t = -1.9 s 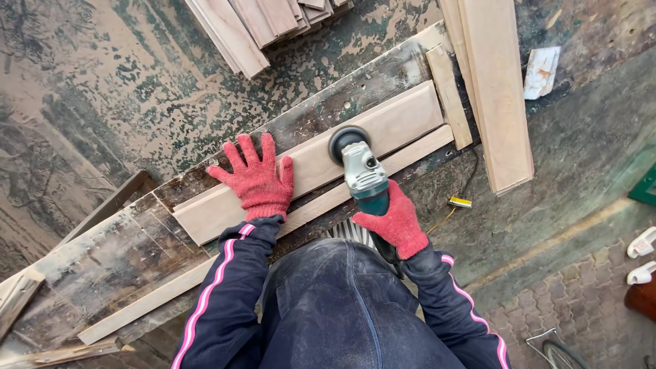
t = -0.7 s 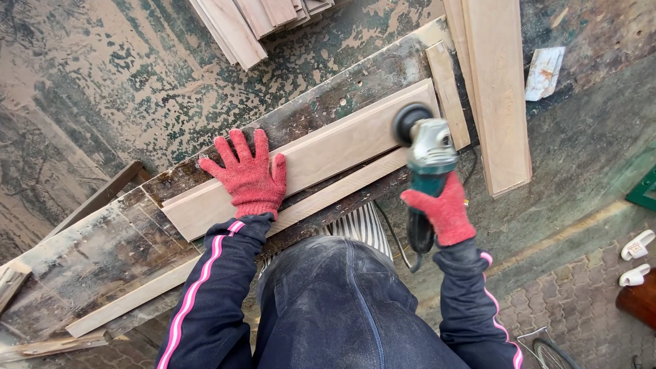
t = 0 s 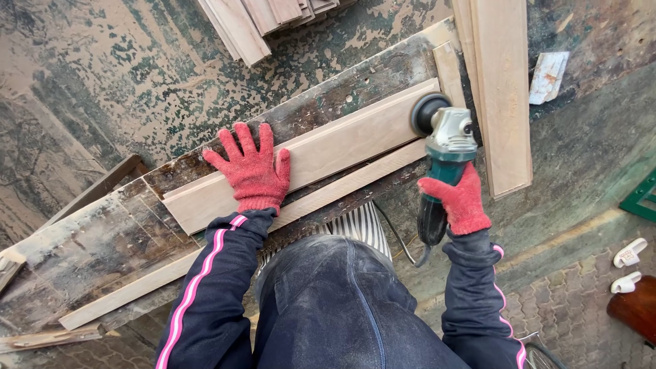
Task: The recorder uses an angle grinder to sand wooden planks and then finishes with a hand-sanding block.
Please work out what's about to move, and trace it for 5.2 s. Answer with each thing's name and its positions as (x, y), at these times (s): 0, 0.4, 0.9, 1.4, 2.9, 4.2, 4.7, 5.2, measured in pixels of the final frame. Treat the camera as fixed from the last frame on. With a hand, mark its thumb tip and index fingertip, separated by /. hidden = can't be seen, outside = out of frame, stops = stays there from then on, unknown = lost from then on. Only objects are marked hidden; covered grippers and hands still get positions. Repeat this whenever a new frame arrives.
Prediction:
teal angle grinder: (446, 167) (442, 168) (427, 169) (417, 173) (364, 189) (383, 174) (365, 177) (337, 182)
left hand: (284, 150)/(264, 127) (283, 151)/(264, 127) (286, 146)/(268, 122) (281, 147)/(265, 123) (269, 140)/(262, 130) (273, 144)/(267, 124) (253, 135)/(251, 113) (258, 135)/(244, 112)
right hand: (414, 184)/(442, 159) (410, 185)/(438, 159) (398, 192)/(422, 164) (389, 201)/(411, 173) (336, 219)/(359, 183) (356, 201)/(380, 169) (335, 198)/(359, 169) (311, 213)/(332, 177)

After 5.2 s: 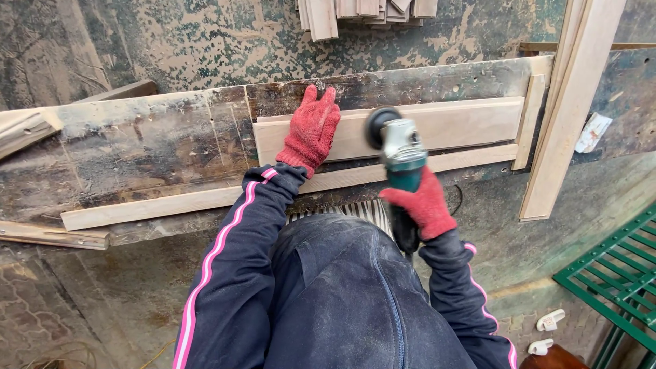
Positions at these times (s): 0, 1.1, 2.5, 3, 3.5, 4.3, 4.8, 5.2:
teal angle grinder: (404, 171) (466, 175) (613, 245) outside (649, 123) (635, 143) stops
white hand-sanding block: (592, 133) (592, 133) (592, 133) (592, 133) (592, 133) (604, 178) (503, 149) (483, 122)
left hand: (337, 114)/(335, 90) (344, 124)/(343, 105) outside (460, 176)/(435, 158) (367, 195)/(353, 183) (318, 180)/(305, 174) (346, 155)/(335, 118) (349, 146)/(326, 116)
right hand: (373, 194)/(393, 168) (442, 187)/(464, 168) (624, 289)/(603, 251) (632, 190)/outside (622, 143)/outside (574, 172)/(595, 167) (490, 146)/(498, 141) (442, 135)/(474, 117)

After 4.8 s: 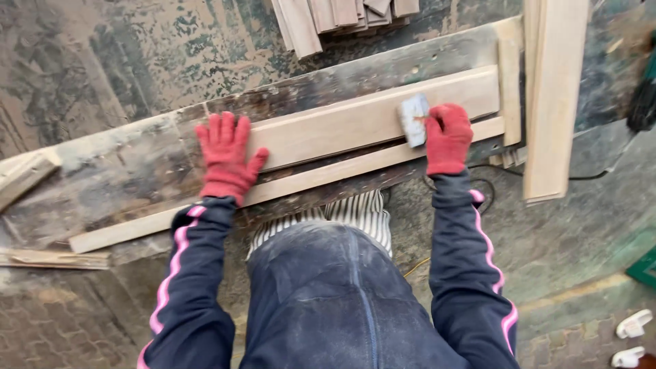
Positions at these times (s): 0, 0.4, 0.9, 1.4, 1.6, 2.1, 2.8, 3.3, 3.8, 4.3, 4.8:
white hand-sanding block: (415, 120) (393, 100) (420, 105) (372, 129) (375, 132) (433, 111) (332, 148) (354, 135) (396, 112) (432, 98) (420, 102)
left hand: (269, 151)/(248, 118) (276, 142)/(250, 117) (275, 138)/(257, 111) (272, 130)/(256, 104) (267, 130)/(251, 104) stops
right hand: (425, 119)/(429, 113) (369, 116)/(400, 92) (405, 117)/(410, 101) (358, 141)/(360, 121) (363, 144)/(368, 126) (380, 140)/(386, 130) (322, 166)/(325, 149) (345, 142)/(352, 130) (393, 117)/(392, 124) (391, 119)/(395, 111) (412, 108)/(416, 99)

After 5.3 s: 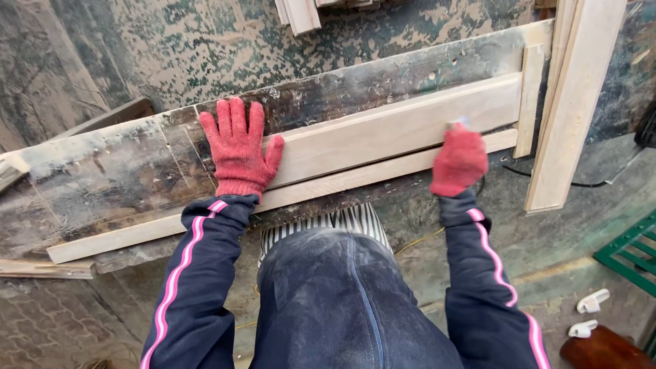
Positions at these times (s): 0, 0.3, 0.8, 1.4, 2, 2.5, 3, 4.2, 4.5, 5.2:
white hand-sanding block: (458, 127) (349, 163) (305, 171) (333, 145) (356, 132) (285, 167) hidden (348, 167) (334, 173) (301, 184)
left hand: (282, 137)/(258, 106) (284, 139)/(260, 109) (268, 142)/(253, 115) (243, 146)/(216, 123) (238, 138)/(211, 123) (282, 199)/(279, 179) (281, 185)/(275, 172) (268, 197)/(272, 170) (269, 195)/(270, 169) (259, 186)/(252, 155)
right hand: (440, 130)/(446, 135) (347, 169)/(343, 165) (303, 181)/(299, 169) (310, 186)/(318, 151) (335, 161)/(345, 135) (283, 195)/(279, 163) (305, 193)/(311, 160) (339, 202)/(341, 167) (377, 185)/(378, 156) (307, 230)/(296, 184)

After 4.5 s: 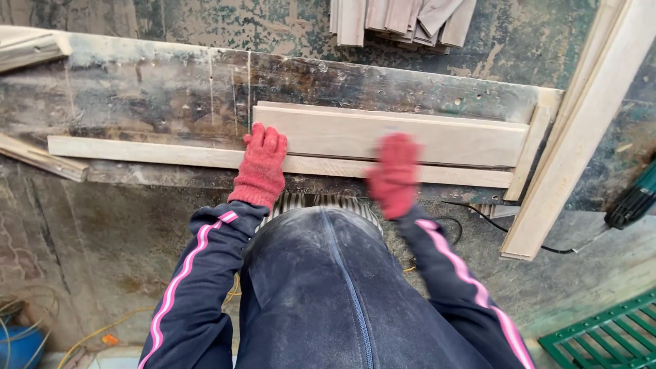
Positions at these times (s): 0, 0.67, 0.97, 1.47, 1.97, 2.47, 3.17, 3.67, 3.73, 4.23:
white hand-sanding block: (345, 143) (317, 140) (399, 158) (402, 155) (406, 142) (398, 137) (447, 148) (447, 133) (453, 133) (452, 133)
wide pale wooden plank: (391, 135) (391, 135) (391, 135) (391, 135) (391, 135) (391, 135) (391, 135) (345, 127) (348, 126) (359, 128)
left hand: (273, 163)/(282, 135) (266, 153)/(267, 120) (269, 158)/(267, 126) (270, 161)/(267, 130) (261, 167)/(259, 135) (259, 164)/(258, 132) (263, 160)/(263, 136) (285, 120)/(279, 93) (286, 121)/(281, 95) (290, 118)/(286, 94)
right hand: (380, 167)/(387, 137) (314, 186)/(311, 143) (392, 191)/(393, 157) (399, 188)/(397, 156) (395, 173)/(398, 145) (388, 167)/(389, 142) (428, 164)/(439, 145) (421, 143)/(444, 129) (418, 137)/(442, 126) (422, 139)/(447, 131)

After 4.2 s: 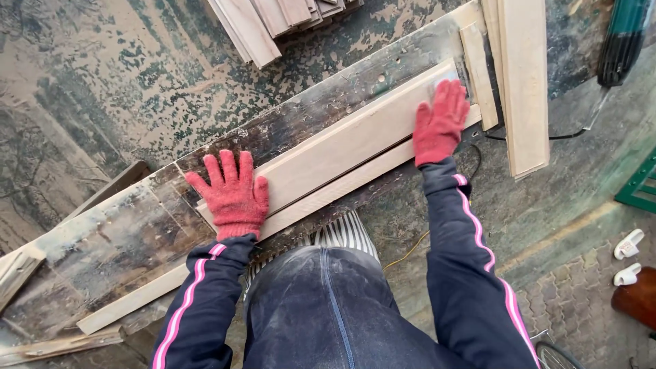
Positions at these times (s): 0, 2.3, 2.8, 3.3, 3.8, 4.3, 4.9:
white hand-sanding block: (443, 87) (451, 83) (437, 94) (374, 137) (441, 101) (339, 144) (229, 191)
wide pale wooden plank: (333, 150) (333, 150) (333, 150) (333, 150) (302, 192) (236, 283) (236, 283)
left hand: (262, 176)/(247, 151) (267, 169)/(251, 145) (265, 170)/(249, 146) (264, 170)/(247, 147) (254, 182)/(229, 167) (250, 214)/(243, 211) (242, 222)/(234, 218)
right hand: (411, 107)/(436, 86) (418, 106)/(434, 86) (396, 124)/(414, 97) (358, 173)/(363, 143) (426, 123)/(436, 102) (274, 201)/(268, 181) (246, 209)/(237, 189)

